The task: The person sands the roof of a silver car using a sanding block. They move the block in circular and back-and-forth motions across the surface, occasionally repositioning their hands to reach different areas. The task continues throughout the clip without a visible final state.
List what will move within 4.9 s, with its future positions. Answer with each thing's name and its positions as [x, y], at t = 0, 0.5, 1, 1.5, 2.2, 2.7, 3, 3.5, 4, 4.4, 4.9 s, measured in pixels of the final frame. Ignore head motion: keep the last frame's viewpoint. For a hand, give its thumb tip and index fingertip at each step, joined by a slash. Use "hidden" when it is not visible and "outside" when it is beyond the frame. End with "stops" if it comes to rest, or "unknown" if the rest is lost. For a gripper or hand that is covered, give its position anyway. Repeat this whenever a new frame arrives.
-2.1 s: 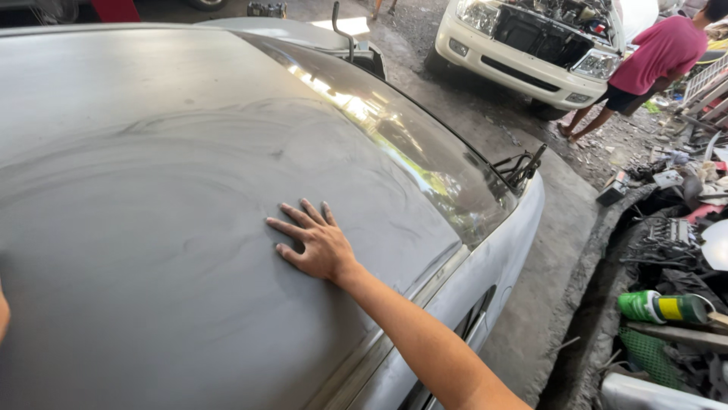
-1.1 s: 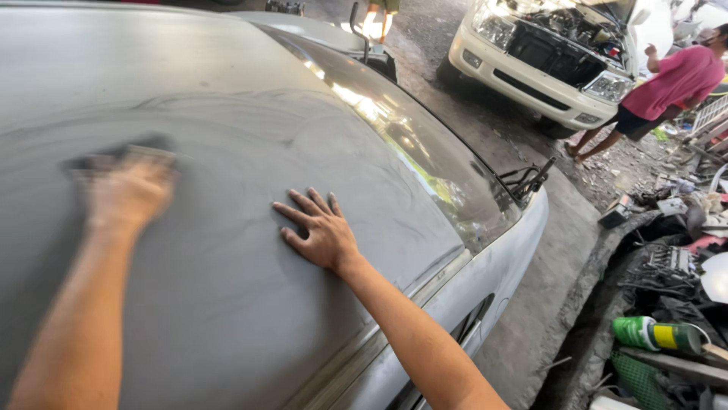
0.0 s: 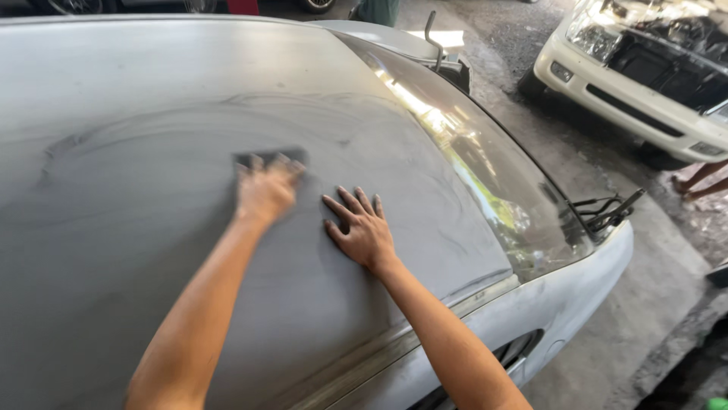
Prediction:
dark gray sanding block: [271, 165] [270, 190] [195, 193] [128, 193] [215, 195] [53, 205] [270, 175] [223, 185] [208, 214] [41, 254] [154, 344]
left hand: [293, 180]/[297, 166] [296, 211]/[297, 189] [231, 218]/[230, 198] [174, 194]/[156, 175] [247, 219]/[248, 193] [96, 198]/[85, 187] [283, 196]/[291, 173] [254, 207]/[262, 189] [252, 235]/[247, 209] [94, 229]/[80, 230] [171, 358]/[162, 330]
right hand: [328, 226]/[328, 197] [326, 229]/[327, 198] [330, 231]/[329, 200] [329, 227]/[329, 196] [325, 228]/[329, 194] [325, 228]/[329, 194] [328, 226]/[332, 193] [328, 222]/[332, 189] [324, 216]/[337, 184] [314, 218]/[326, 187] [278, 305]/[239, 269]

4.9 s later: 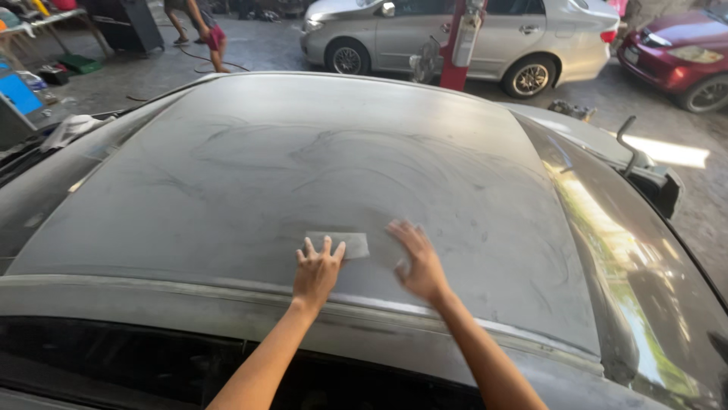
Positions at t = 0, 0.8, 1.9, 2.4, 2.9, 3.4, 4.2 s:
dark gray sanding block: [337, 245] [391, 252] [331, 172] [319, 179] [338, 196] [393, 175] [328, 159]
left hand: [340, 256]/[342, 242] [298, 264]/[294, 241] [304, 280]/[304, 257] [301, 282]/[302, 259] [307, 225]/[303, 207] stops
right hand: [402, 261]/[393, 226] [389, 268]/[376, 246] [325, 190]/[321, 175] [319, 194]/[312, 182] [328, 214]/[325, 200] [379, 183]/[377, 172] [323, 176]/[319, 172]

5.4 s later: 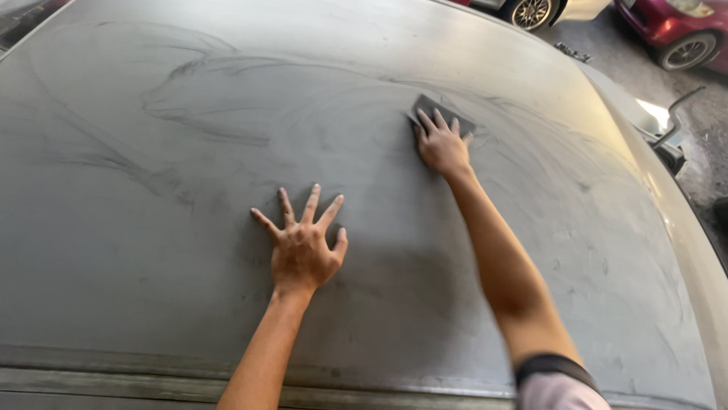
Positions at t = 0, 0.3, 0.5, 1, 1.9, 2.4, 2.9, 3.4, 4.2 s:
dark gray sanding block: [441, 121] [337, 135] [457, 119] [435, 118] [352, 133] [402, 183] [325, 153] [306, 138] [402, 97]
left hand: [339, 233]/[338, 196] [340, 230]/[338, 196] [340, 232]/[338, 196] [342, 228]/[339, 192] [342, 217]/[339, 183] [328, 207]/[319, 172] [298, 215]/[287, 185] [301, 221]/[292, 191] [301, 224]/[293, 195]
right hand: [416, 125]/[421, 108] [334, 156]/[324, 134] [434, 114]/[440, 100] [407, 120]/[407, 111] [348, 150]/[338, 134] [384, 209]/[378, 181] [324, 178]/[313, 156] [301, 163]/[291, 142] [384, 97]/[387, 84]

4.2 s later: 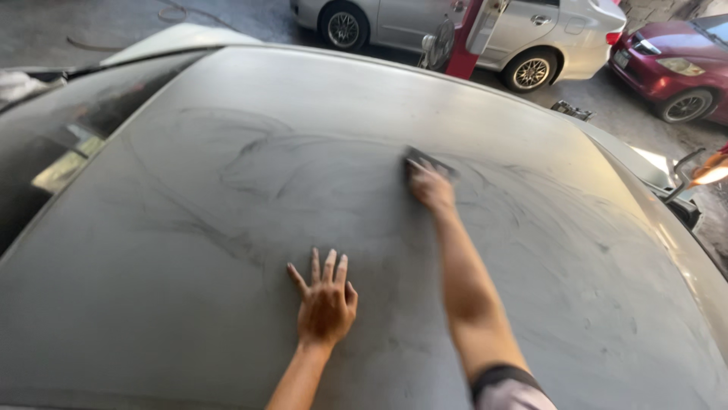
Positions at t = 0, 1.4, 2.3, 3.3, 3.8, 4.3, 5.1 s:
dark gray sanding block: [429, 167] [485, 213] [464, 268] [396, 301] [451, 294] [376, 279] [442, 257]
left hand: [346, 283]/[340, 257] [346, 281]/[338, 256] [346, 268]/[338, 244] [407, 329]/[427, 298] [470, 333]/[484, 301] [402, 316]/[409, 286] [467, 280]/[475, 262]
right hand: [413, 168]/[415, 156] [472, 220]/[466, 201] [459, 286]/[460, 269] [461, 364]/[478, 331] [482, 362]/[507, 331] [485, 370]/[507, 333] [492, 309]/[502, 283]

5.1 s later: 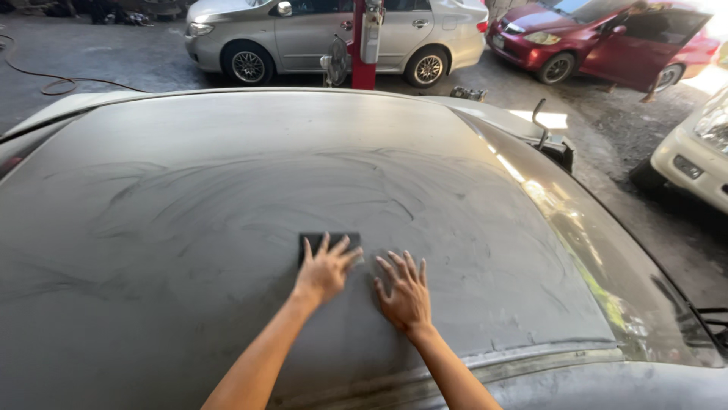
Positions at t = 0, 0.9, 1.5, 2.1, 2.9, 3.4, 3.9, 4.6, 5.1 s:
dark gray sanding block: [330, 249] [217, 202] [213, 205] [235, 196] [282, 224] [230, 214] [233, 202] [245, 210] [264, 197]
left hand: [355, 263]/[361, 246] [252, 194]/[243, 181] [255, 200]/[245, 185] [272, 191]/[261, 177] [312, 241]/[310, 223] [269, 215]/[262, 197] [268, 198]/[258, 182] [278, 211]/[272, 193] [296, 201]/[289, 188]

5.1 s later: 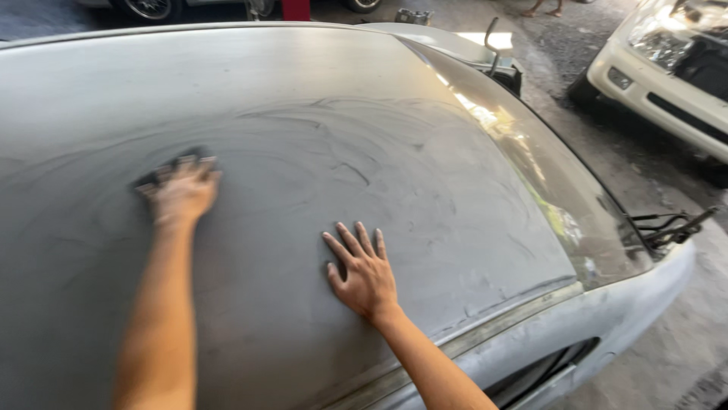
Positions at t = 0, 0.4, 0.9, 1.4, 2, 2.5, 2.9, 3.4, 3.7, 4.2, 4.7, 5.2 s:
dark gray sanding block: [174, 174] [297, 185] [286, 194] [259, 219] [303, 210] [268, 196] [198, 190] [255, 188] [278, 231] [311, 239] [359, 262] [327, 329]
left hand: [219, 174]/[207, 158] [321, 202]/[325, 183] [324, 207]/[320, 186] [297, 236]/[290, 212] [331, 234]/[332, 208] [308, 205]/[298, 183] [247, 173]/[226, 160] [299, 186]/[287, 165] [311, 246]/[309, 221] [334, 259]/[334, 230] [352, 305]/[351, 271] [248, 361]/[233, 333]
right hand: [331, 267]/[328, 232] [333, 264]/[330, 230] [333, 265]/[331, 230] [329, 262]/[331, 232] [377, 278]/[372, 244] [372, 277]/[368, 246] [368, 279]/[362, 246] [367, 275]/[363, 242] [364, 275]/[361, 243] [363, 273]/[376, 227] [377, 275]/[361, 257] [343, 355]/[315, 329]

